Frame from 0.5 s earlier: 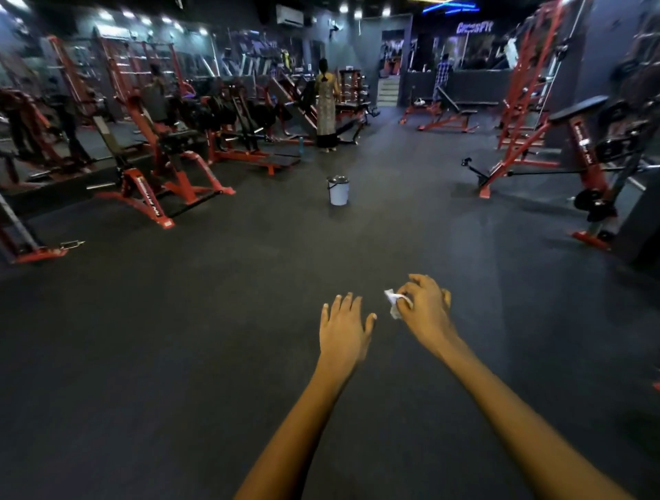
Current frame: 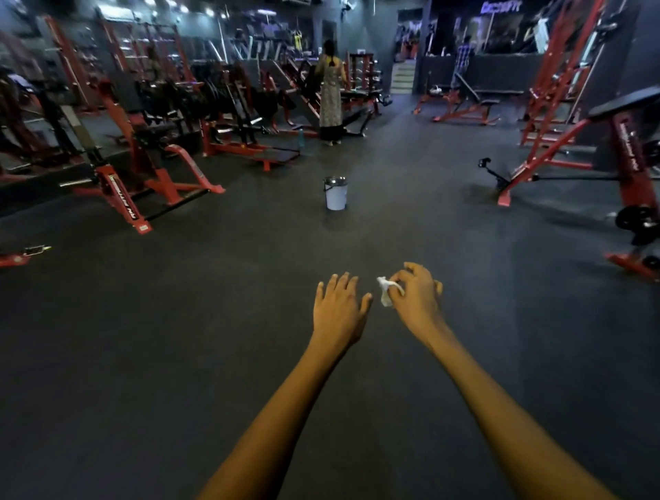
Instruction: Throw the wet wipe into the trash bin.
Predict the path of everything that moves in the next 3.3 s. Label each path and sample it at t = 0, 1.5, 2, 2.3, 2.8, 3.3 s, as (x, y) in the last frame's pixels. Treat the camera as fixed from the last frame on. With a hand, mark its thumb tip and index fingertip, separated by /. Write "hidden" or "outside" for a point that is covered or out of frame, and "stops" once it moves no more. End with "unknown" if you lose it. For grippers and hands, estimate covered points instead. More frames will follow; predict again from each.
crumpled white wet wipe: (387, 290) (404, 129) (395, 119) (383, 118) (362, 119) (346, 123)
left hand: (369, 293)/(354, 273) (393, 127)/(387, 128) (388, 119)/(383, 121) (377, 117)/(372, 118) (359, 116)/(355, 118) (341, 119)/(337, 120)
right hand: (392, 285)/(391, 283) (404, 127)/(405, 129) (396, 116)/(395, 119) (384, 116)/(383, 119) (363, 117)/(362, 119) (347, 121)/(345, 122)

